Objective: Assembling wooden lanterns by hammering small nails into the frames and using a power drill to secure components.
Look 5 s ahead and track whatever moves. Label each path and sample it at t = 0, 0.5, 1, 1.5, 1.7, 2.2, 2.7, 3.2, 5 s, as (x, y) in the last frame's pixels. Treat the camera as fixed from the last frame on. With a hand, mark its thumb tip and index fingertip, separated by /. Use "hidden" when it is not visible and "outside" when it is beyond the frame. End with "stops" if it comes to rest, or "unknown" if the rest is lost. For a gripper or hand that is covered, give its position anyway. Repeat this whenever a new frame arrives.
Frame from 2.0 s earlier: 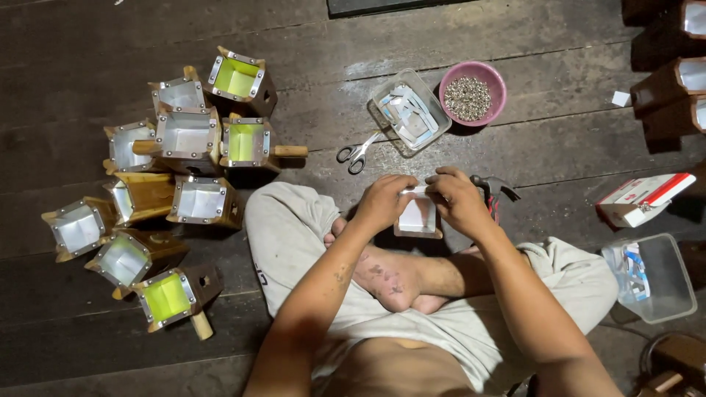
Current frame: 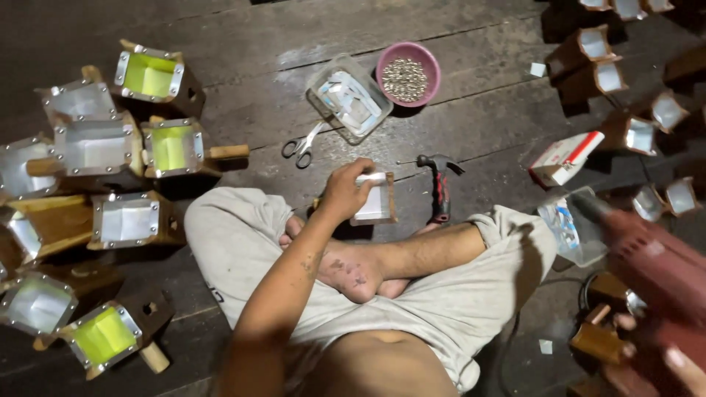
dark red power drill: (653, 270) (417, 166) (391, 160) (382, 162) (375, 162) (361, 162) (360, 161) (357, 161) hidden
small metal strip: (373, 178) (375, 178) (375, 178) (376, 177) (376, 176) (376, 178) (375, 178) (376, 178) (359, 167)
left hand: (373, 185)/(374, 171) (373, 186)/(373, 170) (374, 185)/(373, 171) (375, 184)/(373, 172) (375, 183)/(373, 171) (375, 183)/(373, 172) (375, 182)/(372, 172) (375, 182)/(374, 172) (370, 172)/(364, 158)
right hand: (688, 353)/outside (517, 229)/(532, 151) (498, 220)/(507, 148) (493, 222)/(499, 148) (491, 221)/(498, 146) (486, 221)/(490, 146) (481, 220)/(486, 145) (479, 221)/(483, 144) unknown

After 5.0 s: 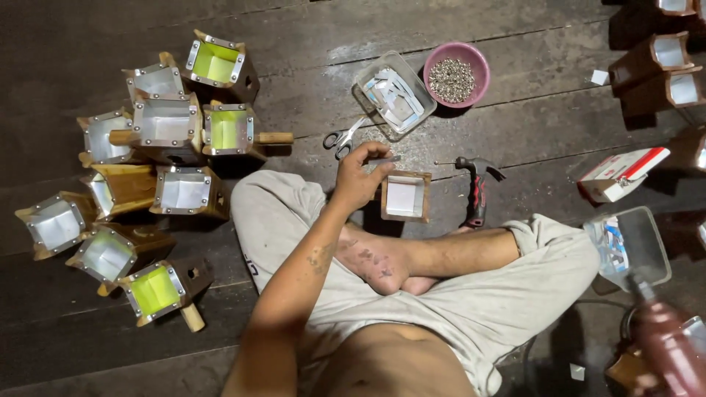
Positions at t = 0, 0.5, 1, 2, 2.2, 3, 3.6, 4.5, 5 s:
claw hammer with red and black handle: (478, 185) (478, 185) (478, 185) (478, 185) (478, 185) (478, 185) (478, 185) (478, 185) (478, 159)
small metal strip: (384, 160) (398, 171) (403, 179) (403, 175) (404, 176) (401, 177) (402, 175) (407, 178) (407, 179)
long thin nail: (443, 163) (443, 163) (443, 163) (445, 154) (448, 172) (414, 172) (414, 167) (417, 173) (411, 173)
left hand: (394, 166)/(389, 151) (401, 178)/(405, 167) (402, 184)/(406, 171) (405, 181)/(407, 165) (405, 183)/(407, 165) (405, 184)/(403, 170) (408, 181)/(410, 161) (410, 179)/(413, 161) (405, 179)/(402, 168)

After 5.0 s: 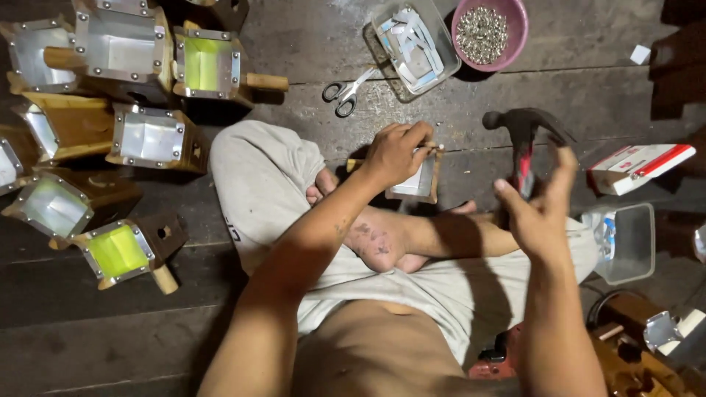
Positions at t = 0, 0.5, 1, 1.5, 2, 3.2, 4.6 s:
claw hammer with red and black handle: (523, 146) (529, 143) (473, 121) (526, 94) (489, 117) stops
long thin nail: (436, 146) (434, 143) (432, 150) hidden hidden (452, 117) (452, 117)
right hand: (499, 188)/(545, 153) (489, 198)/(530, 168) (447, 156)/(458, 144) (500, 114)/(517, 107) (491, 55)/(507, 32) (456, 158)/(463, 150) (460, 132)/(467, 119)

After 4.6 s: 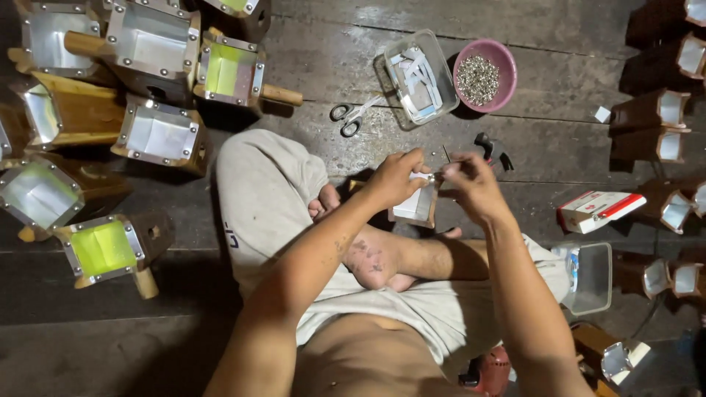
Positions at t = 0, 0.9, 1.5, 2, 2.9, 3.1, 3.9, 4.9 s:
claw hammer with red and black handle: (491, 152) (458, 190) (464, 195) (493, 180) (497, 191) stops
small metal strip: (421, 176) (416, 171) (421, 177) (421, 178) (421, 173) (420, 171) (411, 169) (411, 167)
long thin nail: (446, 153) (446, 153) (446, 153) (446, 153) (471, 151) (453, 171) (419, 165) (416, 162)
left hand: (424, 186)/(414, 174) (417, 177)/(410, 170) (417, 179)/(411, 170) (421, 181)/(422, 169) (410, 178)/(421, 160) (408, 176)/(419, 157) (409, 175)/(402, 152) (409, 174)/(408, 151)
right hand: (450, 167)/(455, 157) (445, 225)/(463, 204) (447, 225)/(461, 196) (479, 189)/(495, 174) (468, 165)/(473, 155) (462, 172)/(468, 162) (427, 164)/(437, 166) (423, 162)/(433, 167)

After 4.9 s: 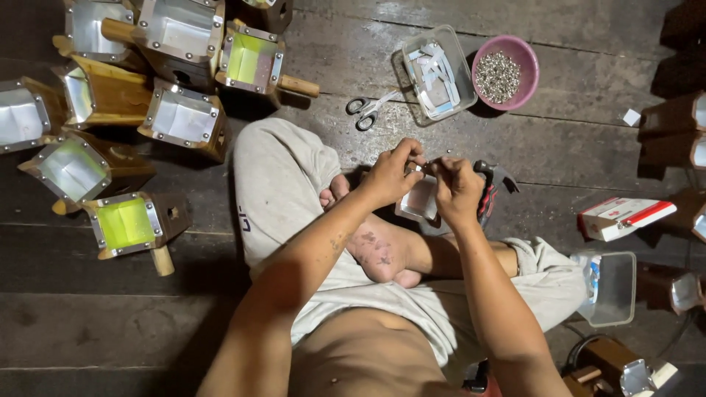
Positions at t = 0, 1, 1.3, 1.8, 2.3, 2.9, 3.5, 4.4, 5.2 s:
claw hammer with red and black handle: (490, 190) (490, 190) (490, 190) (545, 186) (492, 198) (534, 154) (511, 161) (509, 154) (509, 154)
wooden lantern with white lining: (419, 198) (418, 200) (421, 199) (425, 196) (420, 194) (425, 197) (433, 172) stops
small metal strip: (421, 169) (429, 175) (432, 176) (436, 175) (432, 175) (435, 177) (440, 149) stops
small silver nail: hidden hidden (440, 179) (444, 178) hidden hidden (451, 153) (455, 144) hidden
left hand: (419, 176)/(419, 153) (414, 169)/(435, 150) (418, 171)/(427, 155) (421, 172)/(419, 158) (416, 170)/(421, 154) (419, 171)/(423, 150) (426, 153)/(429, 138) (432, 145)/(431, 134) (430, 148)/(428, 133)
right hand: (433, 165)/(444, 170) (427, 163)/(436, 176) (481, 175)/(501, 172) (487, 195)/(509, 181) (461, 216)/(485, 203) (468, 152)/(497, 163) (480, 173)/(495, 177) (488, 89)/(488, 79) (440, 143)/(441, 136)

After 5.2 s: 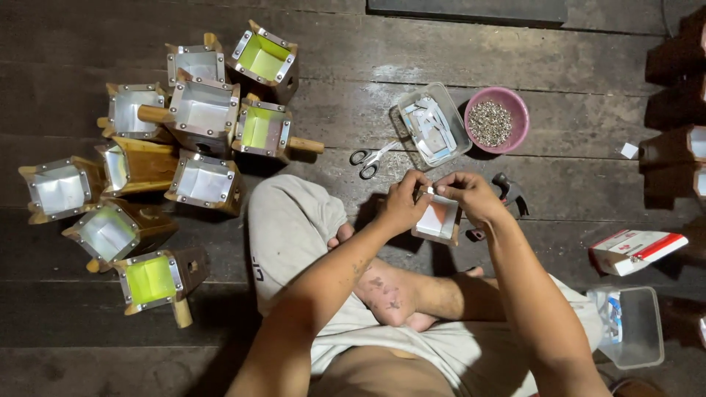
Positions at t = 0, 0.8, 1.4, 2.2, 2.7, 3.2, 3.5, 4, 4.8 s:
claw hammer with red and black handle: (506, 198) (506, 198) (506, 198) (492, 213) (467, 214) (470, 210) (467, 210) (523, 230) (539, 217)
small metal strip: (439, 195) (441, 199) (442, 203) (441, 200) (438, 203) (441, 198) (439, 199) (437, 201) (459, 230)
left hand: (428, 198)/(424, 185) (426, 200)/(423, 189) (428, 205)/(423, 197) (428, 201)/(419, 193) (425, 201)/(418, 193) (422, 203)/(416, 195) (422, 206)/(417, 197) (420, 206)/(419, 195) (434, 213)/(435, 190)
right hand: (437, 193)/(438, 187) (432, 194)/(433, 191) (479, 188)/(485, 189) (470, 248)/(486, 228) (452, 251)/(464, 225) (450, 254)/(458, 227) (451, 255)/(460, 225) (509, 235)/(525, 227) (426, 145)/(415, 138)

